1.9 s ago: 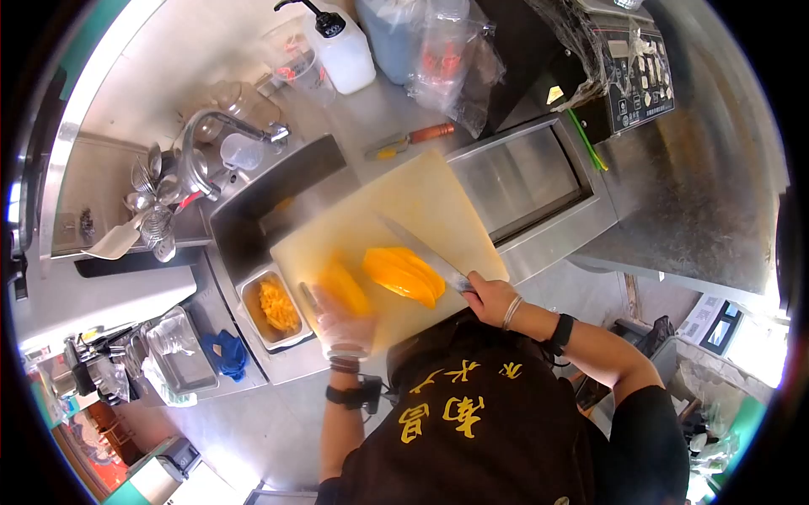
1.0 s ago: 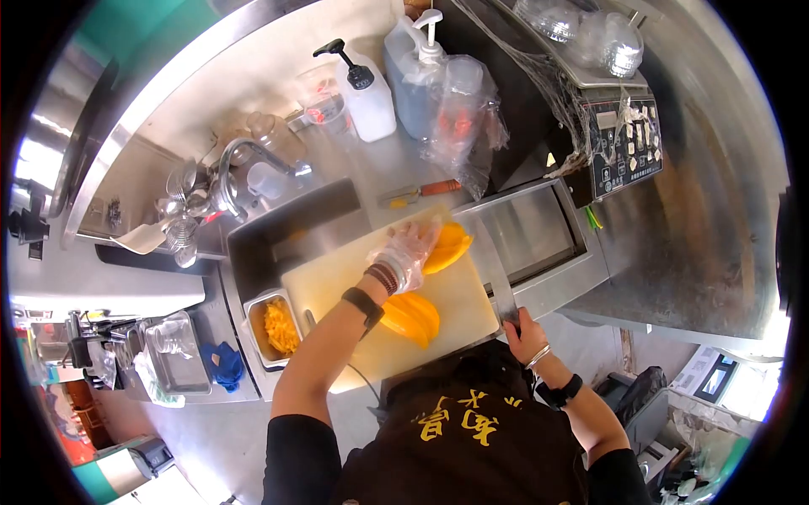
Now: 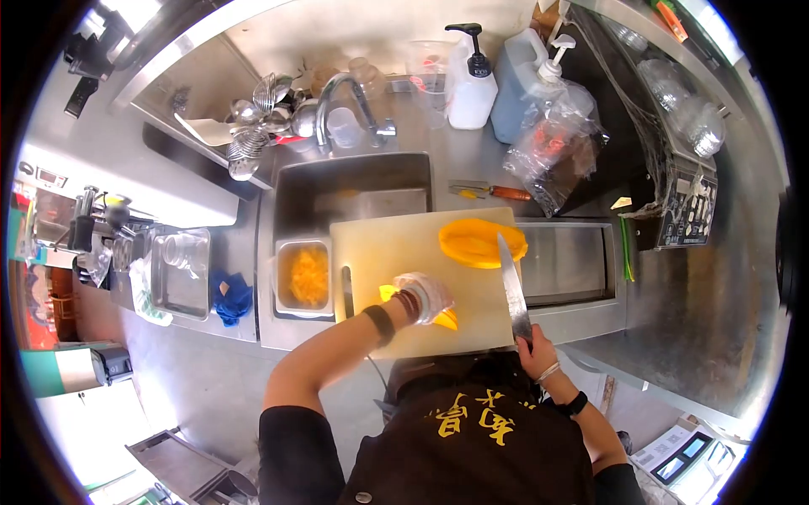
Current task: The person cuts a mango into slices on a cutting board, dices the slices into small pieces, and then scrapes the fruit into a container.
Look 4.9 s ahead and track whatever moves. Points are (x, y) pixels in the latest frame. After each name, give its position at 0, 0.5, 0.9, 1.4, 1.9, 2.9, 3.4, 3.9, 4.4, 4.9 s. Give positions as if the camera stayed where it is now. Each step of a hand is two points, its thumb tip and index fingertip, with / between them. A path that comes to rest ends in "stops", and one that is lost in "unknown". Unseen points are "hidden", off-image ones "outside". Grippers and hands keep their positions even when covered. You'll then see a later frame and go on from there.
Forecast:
large kitchen knife: (513, 290) (493, 291) (464, 293) (445, 297) (438, 284) (443, 299) (438, 301) (435, 305) (431, 301) (439, 309)
stack of mango slices: (420, 307) (404, 300) (404, 316) (409, 319) (411, 303) (406, 307) (407, 306) stops
left hand: (429, 306)/(437, 301) (420, 301)/(421, 295) (425, 335)/(426, 316) (407, 341)/(372, 325) (412, 306)/(391, 302) (415, 332)/(406, 327) (404, 311)/(397, 292) (417, 308)/(398, 283) stops
right hand: (520, 336)/(529, 329) (505, 334)/(514, 326) (487, 333)/(496, 324) (477, 310)/(479, 304) (474, 301)/(476, 296) (477, 324)/(476, 316) (474, 329)/(474, 322) (469, 338)/(468, 328) (460, 329)/(459, 319) (470, 334)/(472, 327)

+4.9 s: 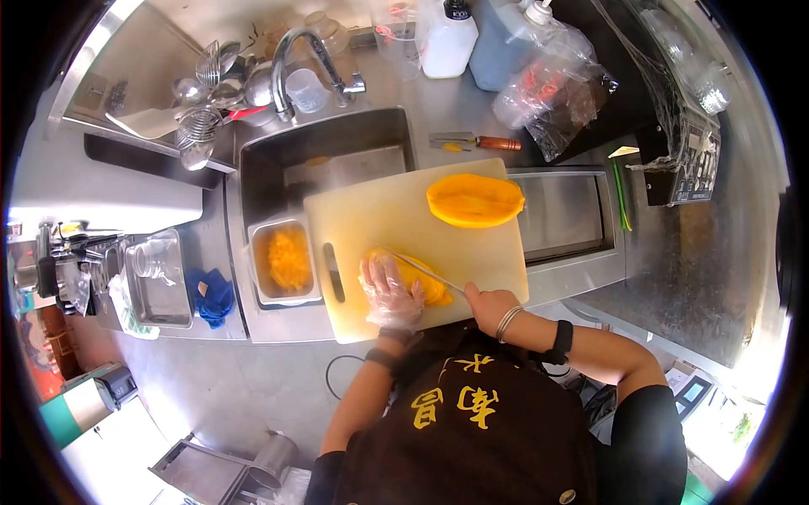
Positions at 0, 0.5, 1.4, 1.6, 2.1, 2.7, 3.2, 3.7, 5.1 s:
large kitchen knife: (436, 278) (421, 272) (420, 273) (419, 271) (426, 277) (424, 271) (430, 278) (418, 270) (427, 275)
right hand: (473, 302)/(474, 293) (453, 292)/(454, 282) (455, 298)/(456, 290) (452, 293)/(453, 284) (465, 308)/(468, 299) (453, 293)/(456, 282) (462, 303)/(466, 295) (448, 298)/(449, 286) (458, 304)/(464, 293)

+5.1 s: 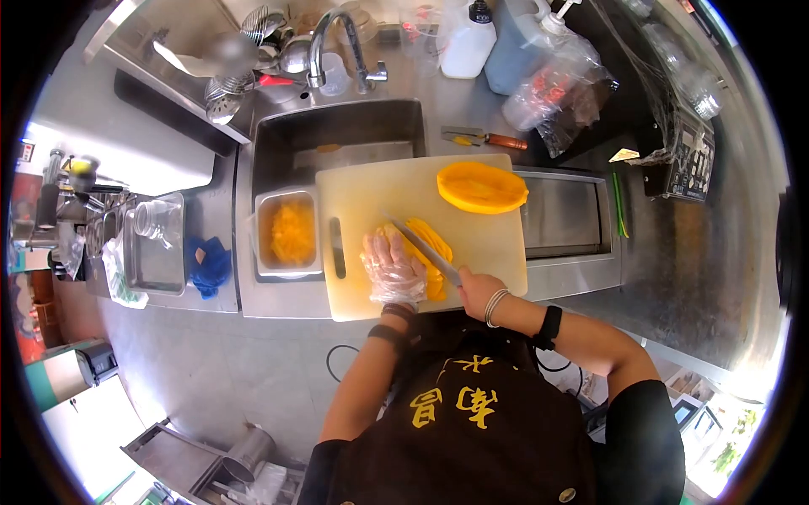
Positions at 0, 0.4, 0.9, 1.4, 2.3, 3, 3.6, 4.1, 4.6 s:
right hand: (460, 287)/(466, 276) (448, 280)/(451, 268) (456, 273)/(461, 261) (457, 289)/(461, 277) (454, 285)/(458, 274) (457, 287)/(462, 278) (456, 279)/(458, 269) (453, 282)/(456, 270) (463, 278)/(467, 268)

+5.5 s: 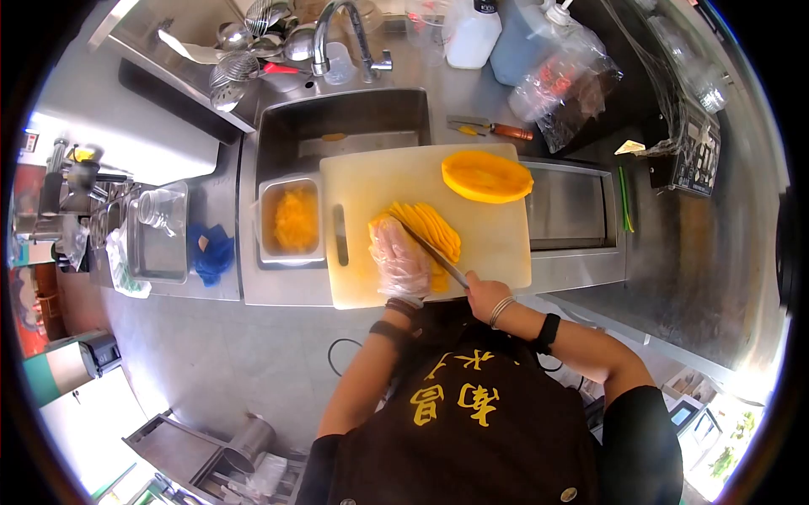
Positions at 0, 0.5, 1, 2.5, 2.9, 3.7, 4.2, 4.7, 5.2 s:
large kitchen knife: (436, 255) (428, 251) (426, 245) (426, 254) (419, 248) (421, 249) (418, 261) (421, 251) (422, 250)
left hand: (418, 247)/(393, 223) (407, 238)/(385, 215) (414, 241)/(391, 214) (414, 242)/(382, 218) (412, 242)/(383, 216) (403, 252)/(386, 236) (402, 251)/(395, 234) (406, 250)/(386, 228) (407, 245)/(376, 222)
right hand: (466, 289)/(472, 281) (459, 288)/(466, 280) (451, 275)/(455, 264) (455, 287)/(462, 278) (448, 278)/(450, 269) (454, 288)/(459, 276) (446, 291)/(453, 282) (457, 288)/(458, 276) (458, 288)/(459, 275)

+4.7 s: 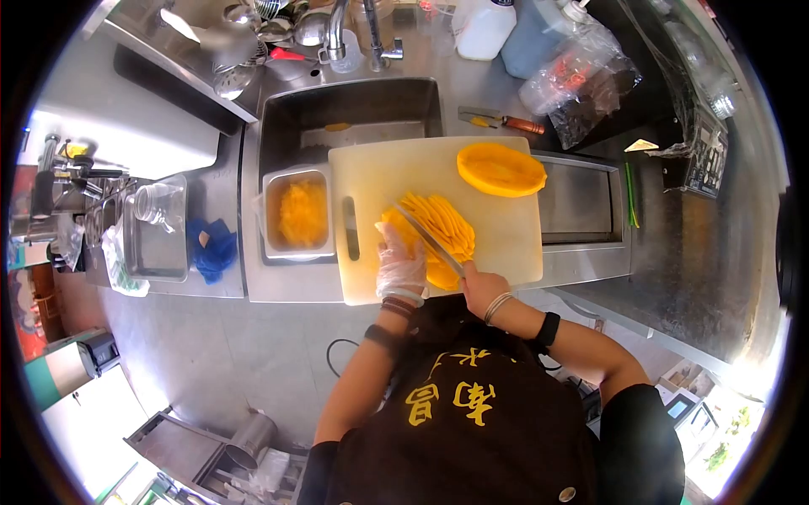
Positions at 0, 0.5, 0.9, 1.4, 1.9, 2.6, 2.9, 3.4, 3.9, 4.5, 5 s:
left hand: (419, 244)/(398, 222) (420, 239)/(388, 215) (418, 242)/(399, 215) (419, 239)/(397, 220) (416, 251)/(407, 224) (417, 244)/(388, 217) (420, 246)/(391, 222) (421, 254)/(413, 234) (420, 248)/(402, 223) (418, 265)/(400, 234) (429, 258)/(411, 232)
right hand: (471, 283)/(472, 271) (472, 283)/(473, 270) (462, 272)/(467, 263) (471, 281)/(471, 269) (463, 273)/(468, 266) (457, 275)/(463, 267) (467, 277)/(473, 268) (469, 287)/(472, 277) (453, 277)/(458, 269) (458, 277)/(463, 267) (470, 288)/(474, 277)

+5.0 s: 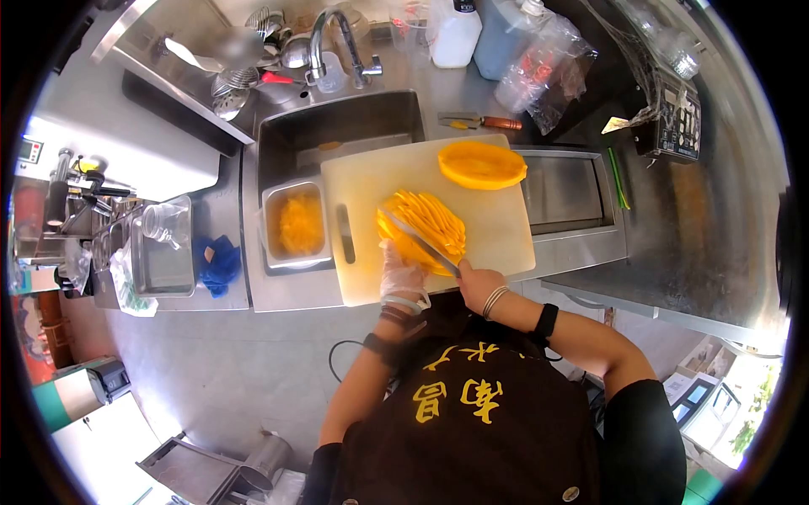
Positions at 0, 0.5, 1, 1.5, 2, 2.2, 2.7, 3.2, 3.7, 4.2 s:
large kitchen knife: (429, 249) (418, 248) (423, 250) (413, 246) (422, 251) (423, 253) (414, 248) (423, 251) (418, 253) (408, 245)
right hand: (463, 280)/(466, 269) (453, 281)/(456, 270) (454, 277)/(460, 268) (449, 275)/(449, 264) (461, 282)/(460, 271) (454, 280)/(460, 273) (451, 279)/(453, 268) (454, 277)/(460, 268) (449, 280)/(454, 273) (440, 269)/(445, 262)

